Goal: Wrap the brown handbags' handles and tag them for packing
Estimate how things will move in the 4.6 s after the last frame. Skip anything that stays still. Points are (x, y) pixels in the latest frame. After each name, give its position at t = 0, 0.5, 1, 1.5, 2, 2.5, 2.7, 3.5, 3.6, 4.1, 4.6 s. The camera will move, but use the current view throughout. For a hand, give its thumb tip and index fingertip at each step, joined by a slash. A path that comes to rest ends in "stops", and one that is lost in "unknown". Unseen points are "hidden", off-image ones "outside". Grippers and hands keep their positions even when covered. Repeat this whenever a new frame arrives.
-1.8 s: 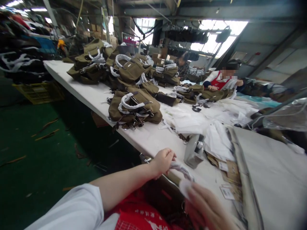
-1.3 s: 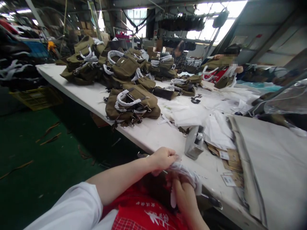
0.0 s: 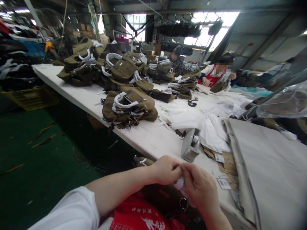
olive-brown handbag with charm: (166, 195) (168, 197) (170, 200) (170, 201) (171, 204) (168, 193) (167, 193) (166, 190) (161, 175) (159, 140) (160, 138)
white handle wrapping strip: (181, 184) (187, 186) (192, 191) (196, 189) (199, 183) (185, 173) (179, 169) (179, 169) (174, 150) (164, 117) (165, 115)
left hand: (183, 170)/(179, 178) (184, 173)/(182, 180) (184, 182)/(178, 188) (197, 186)/(195, 194) (202, 180)/(199, 182) (183, 179)/(181, 164) (162, 186)/(163, 165) (156, 164)/(157, 165) (151, 150)/(154, 148) (152, 125)/(150, 125) (148, 131)/(141, 118)
right hand: (183, 169)/(180, 168) (186, 165)/(187, 174) (248, 176)/(234, 167) (199, 176)/(198, 184) (213, 171)/(207, 173) (182, 187)/(181, 183) (182, 187)/(181, 183) (184, 196)/(187, 185) (190, 191)/(194, 177) (197, 189)/(194, 185) (203, 175)/(204, 172)

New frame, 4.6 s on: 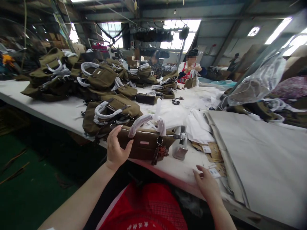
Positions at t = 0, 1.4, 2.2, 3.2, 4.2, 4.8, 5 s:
olive-brown handbag with charm: (146, 144) (152, 141) stops
white handle wrapping strip: (149, 119) (160, 120) (158, 119) stops
brown cardboard hang tag: hidden hidden (208, 148) (223, 154) (154, 187) (151, 186) (158, 175)
left hand: (132, 140)/(123, 128) (138, 155)/(129, 147) (137, 168)/(131, 160) (145, 179)/(147, 175) (153, 188)/(155, 188) (144, 176)/(144, 178) (141, 174)/(142, 177)
right hand: (194, 171)/(195, 168) (193, 170)/(192, 166) (208, 148)/(214, 148) (237, 147)/(231, 148) (157, 185)/(154, 187) (162, 179)/(161, 183) (168, 174)/(165, 176)

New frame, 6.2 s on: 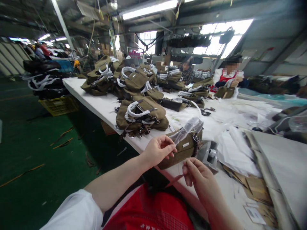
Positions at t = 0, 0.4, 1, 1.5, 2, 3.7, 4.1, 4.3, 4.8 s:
olive-brown handbag with charm: (182, 148) (178, 151) (190, 156) (194, 157) (194, 158) (192, 156) (192, 155) (193, 154) (180, 154)
white handle wrapping strip: (188, 128) (188, 128) (188, 128) (188, 128) (188, 128) (188, 128) (195, 133) (199, 136) (181, 131)
brown cardboard hang tag: (175, 181) (180, 158) (174, 164) (182, 165) (182, 167) (180, 167) (183, 163) (179, 165) (167, 157)
left hand: (177, 145)/(173, 146) (175, 140)/(175, 142) (188, 148)/(186, 149) (202, 160)/(194, 156) (197, 164)/(191, 161) (198, 163)/(191, 161) unknown
right hand: (186, 160)/(183, 166) (184, 137)/(181, 141) (186, 150)/(181, 152) (201, 157)/(193, 160) (201, 159)/(193, 162) (193, 157)/(187, 159) (203, 160)/(196, 157) (205, 164)/(199, 163) (209, 177)/(202, 178)

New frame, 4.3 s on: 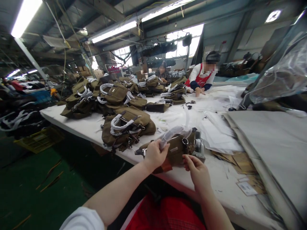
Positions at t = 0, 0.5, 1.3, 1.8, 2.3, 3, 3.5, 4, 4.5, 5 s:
olive-brown handbag with charm: (172, 151) (163, 154) (151, 150) stops
white handle wrapping strip: (174, 132) (159, 132) (152, 130) stops
brown cardboard hang tag: (166, 165) (152, 162) (128, 156) stops
white tissue paper sheet: hidden hidden (213, 139) (213, 140) (192, 150) (146, 173) (154, 167) (152, 168) (151, 168) (148, 167)
left hand: (166, 143)/(164, 145) (147, 135)/(146, 135) (145, 171)/(148, 167) (147, 177)/(150, 178) (151, 197)/(160, 163) (141, 168)/(147, 165) (148, 162)/(154, 160) unknown
right hand: (185, 156)/(183, 157) (192, 168)/(189, 170) (217, 148)/(219, 144) (220, 142)/(218, 142) unknown

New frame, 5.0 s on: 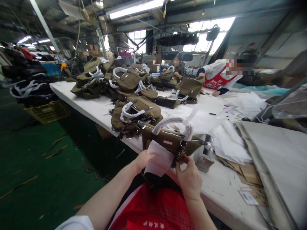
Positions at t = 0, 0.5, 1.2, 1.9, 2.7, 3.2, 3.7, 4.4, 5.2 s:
white tissue paper sheet: (159, 159) (162, 160) (180, 157) (178, 164) (180, 158) (183, 159) (184, 163) (184, 172) (184, 167)
left hand: (157, 156)/(160, 154) (162, 156)/(163, 154) (187, 157)/(184, 154) (182, 158)/(182, 155) (185, 155)/(184, 155) (180, 151)/(185, 156) (182, 158)/(186, 164) (193, 168)/(188, 167) (186, 161)/(185, 159)
right hand: (178, 162)/(184, 157) (184, 159)/(185, 149) (180, 168)/(184, 156) (189, 157)/(190, 154) (186, 158)/(184, 153) (182, 169)/(190, 156) (181, 172)/(188, 160) (186, 158)/(187, 168) (185, 166)/(188, 176)

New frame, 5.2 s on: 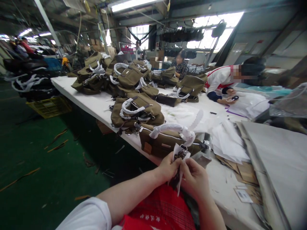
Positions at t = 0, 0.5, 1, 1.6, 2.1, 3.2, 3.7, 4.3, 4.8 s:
white tissue paper sheet: (180, 163) (176, 166) (173, 165) (179, 166) (179, 170) (172, 166) (173, 165) (175, 164) (171, 166)
left hand: (183, 158)/(183, 156) (183, 164)/(181, 158) (178, 158)/(181, 159) (175, 169)/(176, 151) (179, 165)/(179, 156) (180, 156)/(181, 162) unknown
right hand: (182, 162)/(185, 172) (181, 157)/(175, 163) (179, 154)/(180, 163) (180, 149)/(178, 157) (179, 151)/(178, 154) (207, 154)/(205, 157) (208, 153)/(207, 155) (204, 163)/(202, 167) (180, 154)/(184, 167)

